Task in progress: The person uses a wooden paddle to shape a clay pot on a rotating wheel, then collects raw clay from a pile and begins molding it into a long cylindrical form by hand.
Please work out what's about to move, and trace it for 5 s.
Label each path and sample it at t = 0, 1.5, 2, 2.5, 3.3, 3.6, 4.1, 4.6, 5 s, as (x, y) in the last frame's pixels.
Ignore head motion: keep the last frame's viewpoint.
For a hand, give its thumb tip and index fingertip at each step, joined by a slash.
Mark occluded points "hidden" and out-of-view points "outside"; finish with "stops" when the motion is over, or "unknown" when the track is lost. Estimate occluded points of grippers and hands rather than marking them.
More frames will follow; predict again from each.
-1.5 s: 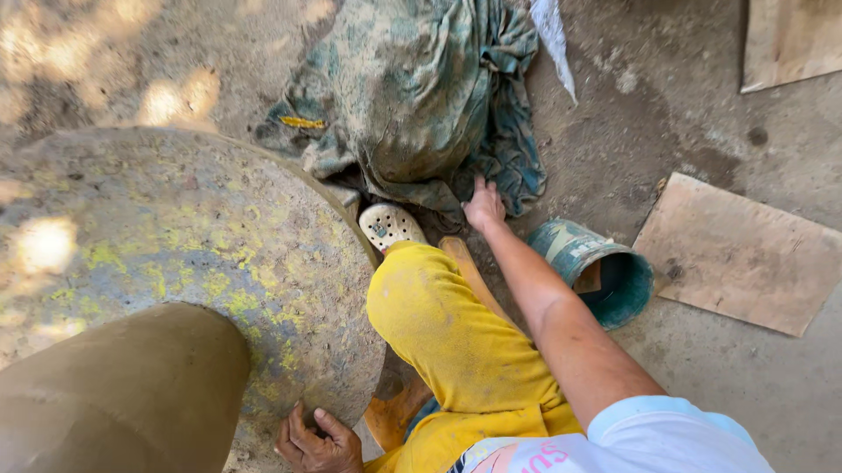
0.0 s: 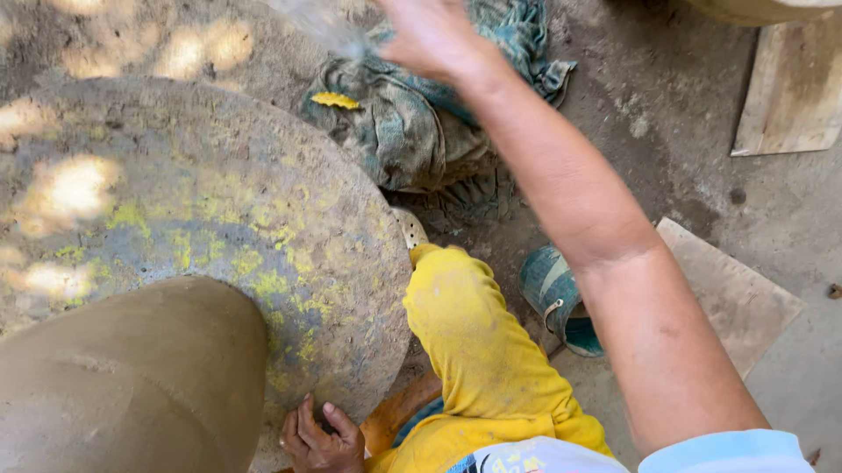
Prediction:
muddy green cloth: (428, 112) (418, 83) (417, 66) (418, 67) (313, 34) outside stops
pale blue plastic sheet: (320, 24) (268, 0) stops
hand-sized lump of raw clay: hidden hidden hidden hidden hidden hidden hidden (479, 221) (605, 287)
left hand: (322, 408)/(305, 404) (329, 401)/(313, 398) (329, 403)/(313, 399) (331, 405)/(316, 402) (330, 412)/(313, 409) (330, 411)/(312, 408) (328, 406)/(311, 402) (327, 393)/(313, 386) (390, 442)/(363, 367)
right hand: (374, 46)/outside (435, 83)/(423, 87) (426, 117)/(420, 119) (392, 134)/(388, 147) (353, 16)/(353, 20) (416, 7)/(425, 4) (418, 87)/(439, 81) (471, 193)/(482, 198) (699, 333)/(611, 262)

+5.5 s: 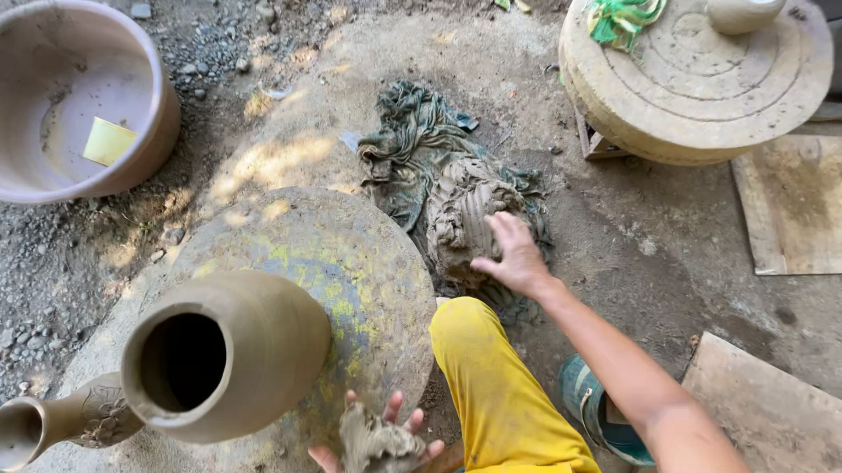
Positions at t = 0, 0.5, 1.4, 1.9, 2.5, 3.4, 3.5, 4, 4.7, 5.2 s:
hand-sized lump of raw clay: (378, 441) (387, 434) (401, 470) (426, 384) (438, 451) (406, 456) outside (385, 454) (416, 426) (404, 456)
left hand: (310, 446)/(354, 398) (331, 431)/(375, 393) (337, 467)/(379, 421) (365, 375)/(413, 340) outside/(356, 397) (329, 426)/(365, 389) (330, 427)/(362, 389) (310, 459)/(345, 384) (418, 457)/(329, 421) (338, 427)/(363, 393)
right hand: (470, 269)/(487, 223) (432, 254)/(426, 222) (494, 265)/(500, 252) (472, 401)/(450, 373) outside/(438, 399) outside/(407, 472) outside (486, 426)/(468, 384) (423, 418)/(415, 407) outside

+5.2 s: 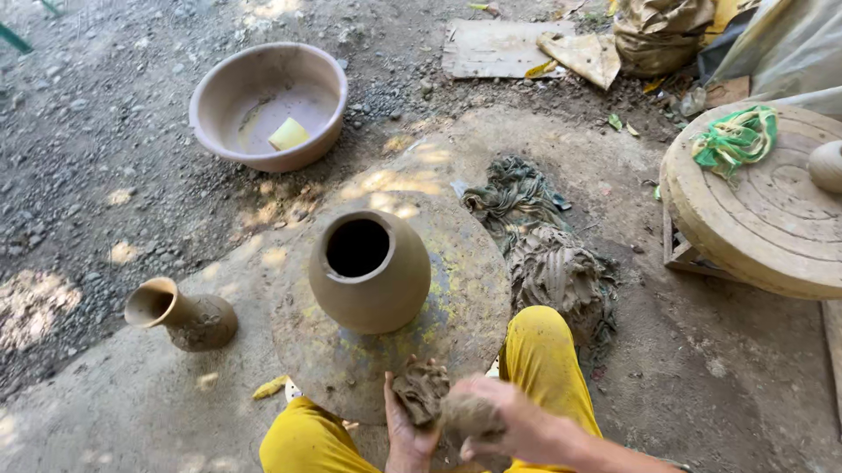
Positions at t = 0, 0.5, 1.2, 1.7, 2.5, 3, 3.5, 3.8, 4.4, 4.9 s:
hand-sized lump of raw clay: (445, 405) (452, 416) (459, 400) (440, 413) (447, 394) (453, 383) (449, 405) (450, 399) (452, 381) (463, 381)
left hand: (388, 378)/(413, 363) (414, 389)/(449, 375) (467, 413)/(423, 356) (415, 380)/(420, 375) (393, 383)/(443, 364) (457, 399)/(429, 328) (434, 382)/(418, 360) (387, 381)/(427, 358) (400, 374)/(426, 348) (452, 389)/(435, 336)
right hand: (458, 458)/(446, 404) (476, 406)/(457, 380) (459, 433)/(451, 394) (449, 447)/(454, 419) (481, 387)/(459, 357) (467, 439)/(448, 397) (449, 424)/(438, 396) (466, 441)/(453, 382) (479, 417)/(474, 348) (458, 402)/(455, 385)

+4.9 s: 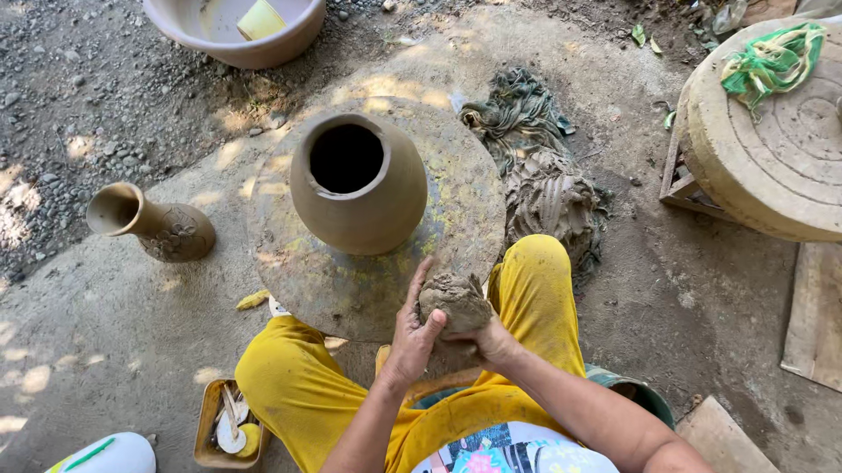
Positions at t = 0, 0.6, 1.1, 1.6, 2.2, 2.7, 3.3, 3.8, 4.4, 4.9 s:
hand-sized lump of raw clay: (454, 305) (442, 339) (444, 317) (447, 323) (425, 338) (426, 318) (452, 339) (433, 327) (413, 320) (426, 343)
left hand: (445, 313)/(430, 259) (382, 296)/(425, 283) (388, 288)/(434, 272) (456, 344)/(443, 268) (386, 288)/(395, 284) (380, 305)/(417, 278) (450, 369)/(419, 268) (438, 323)/(410, 287) (369, 291)/(420, 273) (390, 313)/(422, 298)
right hand: (446, 324)/(444, 308) (464, 386)/(446, 341) (487, 312)/(464, 283) (449, 363)/(433, 317) (433, 389)/(432, 349) (448, 338)/(436, 287) (459, 383)/(435, 325) (429, 341)/(414, 316) (460, 313)/(471, 269) (469, 316)/(461, 306)

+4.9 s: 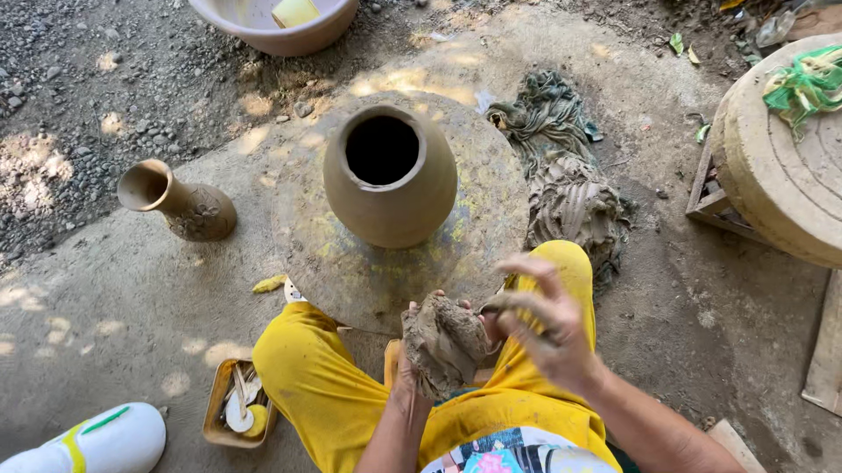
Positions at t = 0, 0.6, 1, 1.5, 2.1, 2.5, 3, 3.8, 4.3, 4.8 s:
hand-sized lump of raw clay: (445, 342) (450, 346) (442, 342) (438, 341) (447, 349) (450, 348) (452, 354) (445, 344) (494, 315) (463, 329)
left hand: (410, 308)/(444, 297) (418, 310)/(449, 301) (408, 307)/(439, 296) (402, 310)/(433, 298) (417, 315)/(450, 308) (419, 315)/(452, 309) (423, 314)/(460, 311) (414, 310)/(445, 303) (454, 321)/(439, 264) (474, 341)/(429, 272)
right hand: (498, 318)/(490, 307) (472, 338)/(462, 313) (481, 346)/(478, 336) (478, 344)/(470, 331) (468, 360)/(458, 333) (475, 351)/(465, 330) (479, 350)/(470, 343) (742, 287)/(700, 276) (493, 373)/(509, 294) (452, 347)/(448, 318)

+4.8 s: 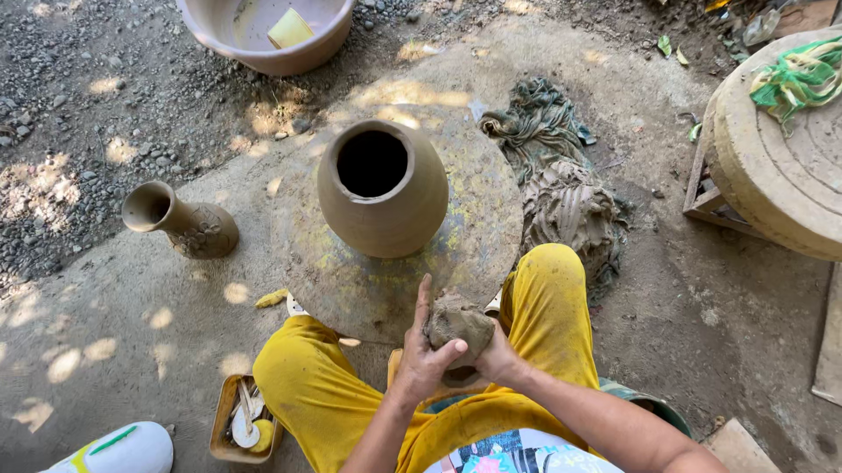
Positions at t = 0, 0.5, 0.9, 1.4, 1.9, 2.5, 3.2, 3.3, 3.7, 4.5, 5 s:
hand-sized lump of raw clay: (459, 334) (433, 333) (449, 321) (420, 347) (437, 346) (429, 355) (439, 357) (437, 349) (408, 331) (447, 335) (427, 344)
left hand: (468, 344)/(423, 279) (390, 303)/(412, 287) (390, 299)/(434, 266) (388, 314)/(408, 295) (396, 313)/(439, 306) (385, 317)/(431, 311) (393, 323)/(436, 308) (394, 321)/(433, 305) (368, 318)/(392, 293) (453, 356)/(416, 281) (374, 316)/(404, 302)
right hand: (450, 352)/(445, 323) (449, 386)/(444, 329) (458, 331)/(450, 301) (712, 216)/(721, 202) (545, 236)/(570, 203) (558, 247)/(553, 240) (579, 262)/(582, 246) (529, 288)/(525, 268) (470, 362)/(483, 297) (444, 369)/(441, 339) (441, 411)/(434, 360)

